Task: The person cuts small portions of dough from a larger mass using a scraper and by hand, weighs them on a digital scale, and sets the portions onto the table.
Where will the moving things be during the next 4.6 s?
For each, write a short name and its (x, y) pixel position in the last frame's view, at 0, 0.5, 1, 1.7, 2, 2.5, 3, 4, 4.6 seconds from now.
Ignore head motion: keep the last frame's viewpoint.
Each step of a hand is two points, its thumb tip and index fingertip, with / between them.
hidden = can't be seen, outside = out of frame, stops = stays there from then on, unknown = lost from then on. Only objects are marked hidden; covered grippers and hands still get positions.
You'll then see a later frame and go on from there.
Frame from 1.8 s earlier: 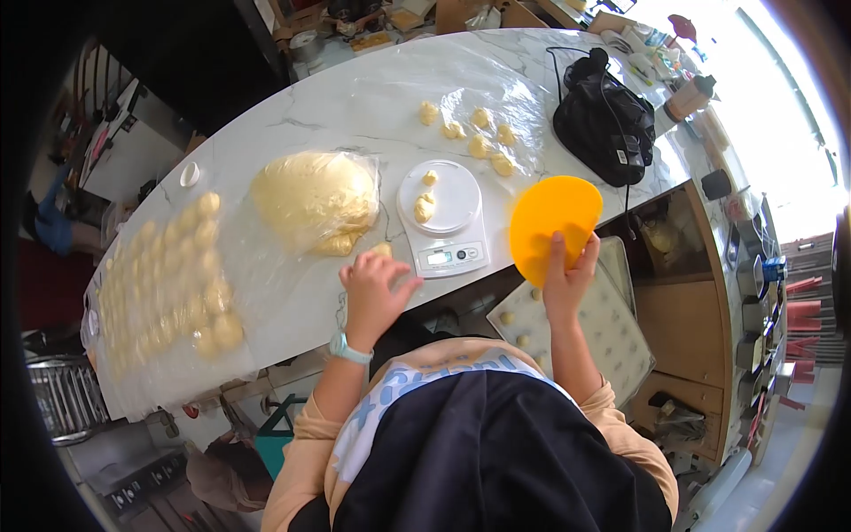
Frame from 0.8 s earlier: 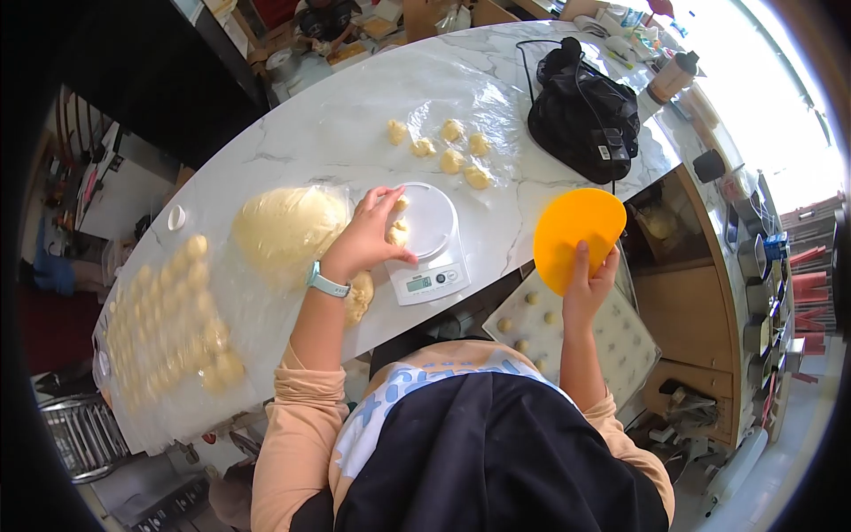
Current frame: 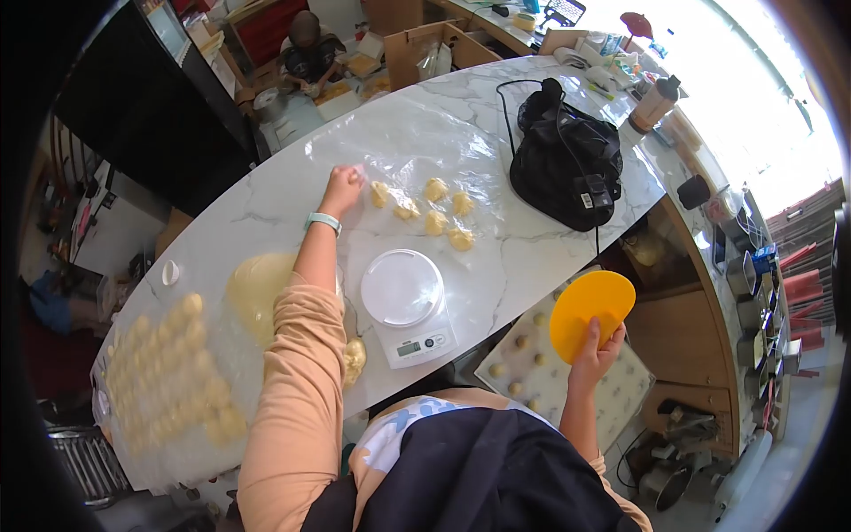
orange plastic dough scraper: (590, 314) (580, 298) (311, 362) (474, 302) (489, 316) (306, 373) (382, 354) (470, 317) (386, 353)
irregular dough chunk: (352, 362) (352, 362) (336, 379) (342, 369) (345, 364) (349, 351) (349, 370) (333, 377) (335, 371)
small dough portion: (359, 226) (348, 189) stops
tiny dough bit: hidden hidden hidden hidden hidden hidden (350, 391) (401, 293) (401, 293)
left hand: (364, 182)/(361, 169) (318, 225)/(321, 208) (347, 386)/(328, 378) (346, 320)/(357, 308) (355, 383)/(332, 381) (348, 385)/(340, 383) (356, 397)/(348, 393) (373, 321)/(370, 305) (344, 387)/(336, 366)
right hand: (598, 319)/(607, 311) (586, 304)/(594, 295) (329, 369)/(322, 344) (475, 319)/(493, 298) (483, 332)/(500, 315) (339, 395)/(325, 375) (390, 373)/(392, 349) (473, 334)/(491, 314) unknown

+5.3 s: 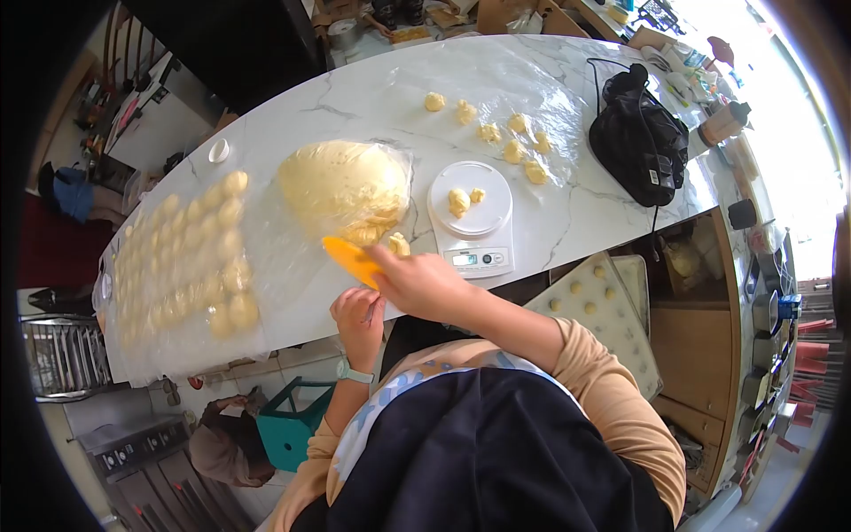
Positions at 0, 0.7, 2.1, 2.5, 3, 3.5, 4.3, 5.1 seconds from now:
orange plastic dough scraper: (354, 261) (552, 236) (617, 273) (597, 237) (359, 262) (558, 218) (344, 243) (417, 256)
irregular dough chunk: (395, 247) (398, 256) (398, 256) (398, 256) (387, 253) (387, 254) (383, 246) (367, 262)
small dough portion: (459, 202) (459, 202) (458, 137) stops
left hand: (383, 300)/(376, 297) (453, 208)/(454, 192) (454, 133)/(465, 124) (373, 212)/(374, 190) (393, 297)/(381, 282) (434, 212)/(448, 201) (370, 287)/(366, 278) (366, 273)/(353, 261)
right hand: (382, 282)/(379, 256) (553, 250)/(572, 239) (618, 285)/(630, 277) (591, 251)/(604, 239) (388, 285)/(381, 263) (556, 233)/(575, 219) (374, 275)/(366, 250) (420, 279)/(429, 259)

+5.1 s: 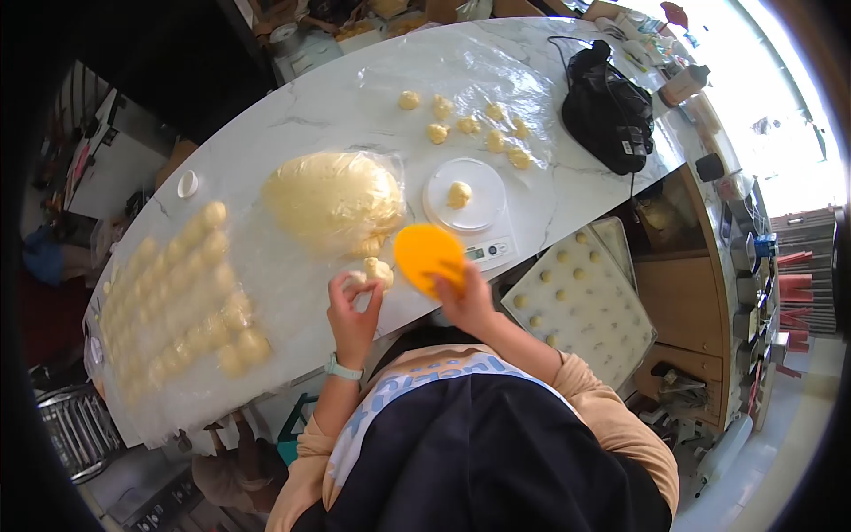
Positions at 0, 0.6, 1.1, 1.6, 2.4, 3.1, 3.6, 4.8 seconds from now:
orange plastic dough scraper: (429, 259) (580, 226) (584, 222) (528, 218) (543, 212) (572, 197) (575, 203) (584, 208)
irregular dough chunk: (379, 274) (382, 272) (384, 271) (406, 267) (408, 270) (408, 270) hidden (408, 265)
left hand: (381, 284)/(365, 275) (428, 221)/(421, 215) (394, 284)/(382, 261) (403, 290)/(390, 273) (435, 187)/(436, 184) (448, 196)/(445, 178) (457, 202)/(453, 191) (420, 269)/(399, 268)
right hand: (436, 281)/(443, 261) (580, 240)/(594, 229) (584, 234)/(597, 223) (524, 233)/(538, 218) (543, 226)/(561, 215) (573, 208)/(588, 201) (574, 217)/(588, 209) (578, 222)/(593, 212)

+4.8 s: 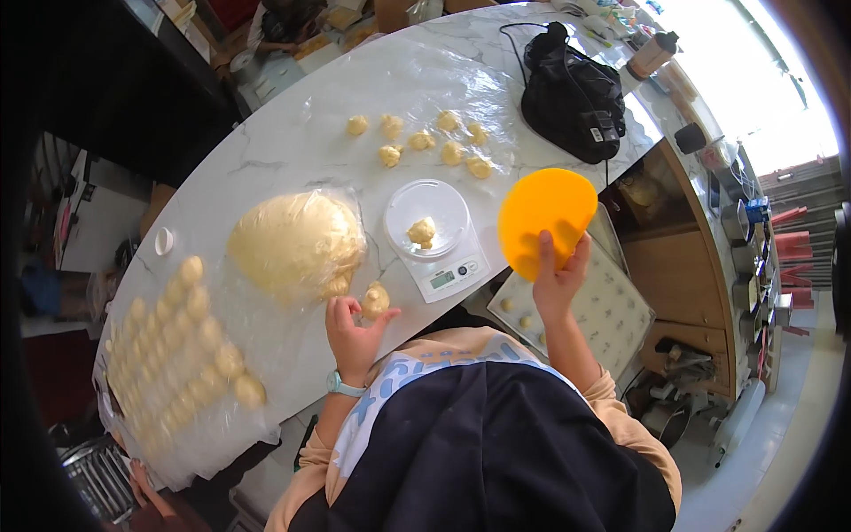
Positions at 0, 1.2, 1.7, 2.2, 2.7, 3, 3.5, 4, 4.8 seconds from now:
orange plastic dough scraper: (547, 221) (326, 313) (498, 253) (562, 279) (577, 253) (562, 217) (341, 292) (463, 259) (543, 249)
irregular dough chunk: (375, 301) (371, 293) (372, 296) (373, 301) (373, 301) (373, 301) (362, 315) (373, 311) (391, 305)
small dough portion: (422, 233) (422, 233) (422, 233) (422, 233) (360, 136) (366, 149) stops
small dough portion: hidden hidden hidden hidden hidden hidden hidden (397, 271) (423, 225)
left hand: (386, 304)/(364, 307) (369, 332)/(362, 329) (390, 267)/(393, 261) (393, 282)/(387, 278) (371, 138)/(369, 130) (364, 157)/(357, 133) (374, 318)/(357, 305) (388, 271)/(387, 260) (390, 317)/(387, 301)
right hand: (541, 238)/(557, 223) (360, 330)/(350, 306) (491, 273)/(510, 259) (555, 293)/(573, 283) (571, 266)/(586, 257) (558, 235)/(573, 224) (376, 309)/(363, 281) (457, 284)/(474, 265) (533, 267)/(555, 252)

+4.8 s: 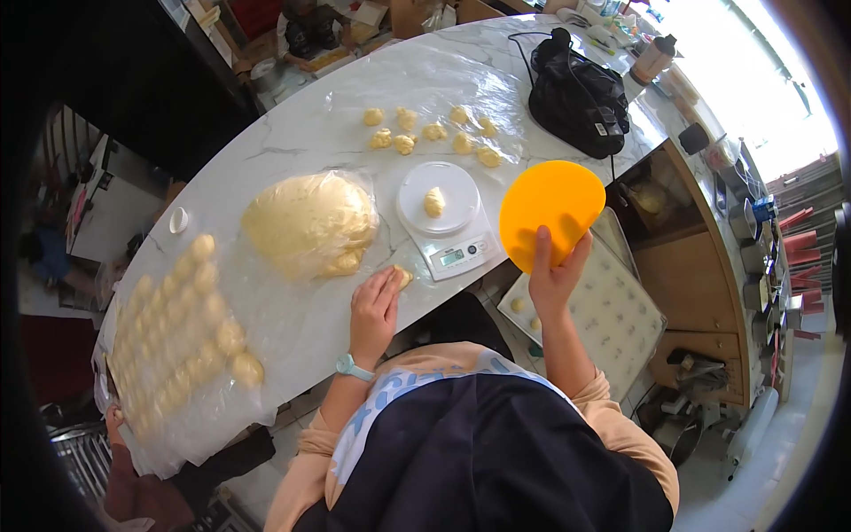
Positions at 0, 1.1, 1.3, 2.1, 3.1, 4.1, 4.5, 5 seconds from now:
orange plastic dough scraper: (551, 214) (551, 226) (577, 237) (343, 263) (567, 233) (561, 193) (524, 192) (518, 200)
irregular dough chunk: (399, 277) (394, 281) (394, 281) (394, 281) (394, 281) (394, 281) (425, 211) (427, 213)
left hand: (397, 294)/(395, 275) (408, 190)/(427, 189) (383, 232)/(392, 223) (376, 303)/(372, 299) (398, 211)/(400, 203) (374, 235)/(379, 216) (423, 227)/(422, 200) (275, 302)/(297, 300)
right hand: (541, 232)/(562, 218) (546, 243)/(565, 230) (571, 249)/(589, 239) (377, 298)/(372, 270) (563, 245)/(579, 238) (554, 208)/(572, 199) (521, 209)/(539, 194) (516, 213)/(536, 199)

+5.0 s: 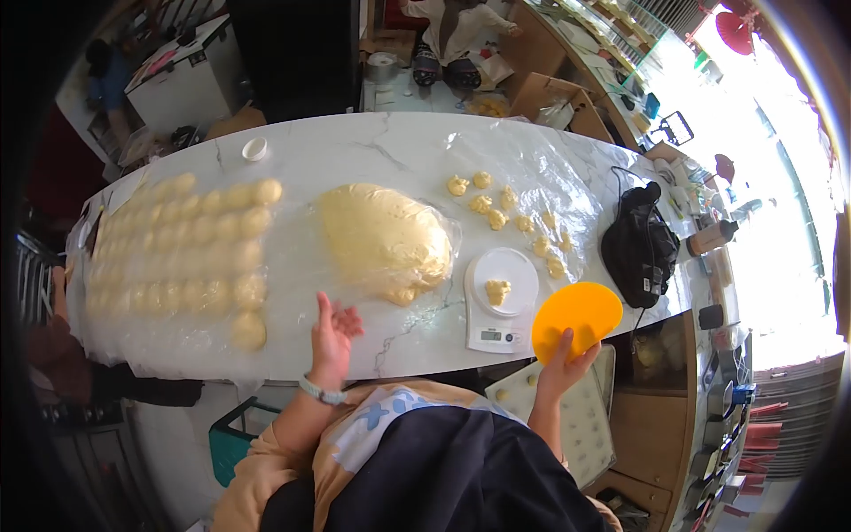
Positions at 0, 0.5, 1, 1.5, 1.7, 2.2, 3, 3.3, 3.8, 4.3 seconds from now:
orange plastic dough scraper: (576, 321) (559, 308) (397, 206) (319, 181) (315, 181) (308, 225) (329, 264) (375, 300) (551, 322) (528, 318)
long dough strip: hidden hidden hidden (321, 219) (321, 236) (316, 290) (337, 325) (347, 358) (425, 339) (417, 328)
clear plastic wrap: (387, 243) (422, 198) (446, 227) stops
left hand: (326, 292)/(343, 300) (430, 200)/(441, 191) (339, 198)/(339, 190) (327, 221)/(324, 203) (319, 230)/(316, 209) (323, 279)/(320, 266) (339, 337)/(343, 295) (335, 370)/(363, 343) (427, 360)/(437, 315) (376, 355)/(375, 328)
right hand: (571, 330)/(588, 326) (554, 321)/(572, 312) (414, 220)/(421, 192) (328, 205)/(329, 175) (330, 212)/(328, 175) (335, 253)/(328, 225) (357, 284)/(348, 261) (397, 326)/(398, 305) (530, 341)/(549, 338) (512, 339)/(530, 335)

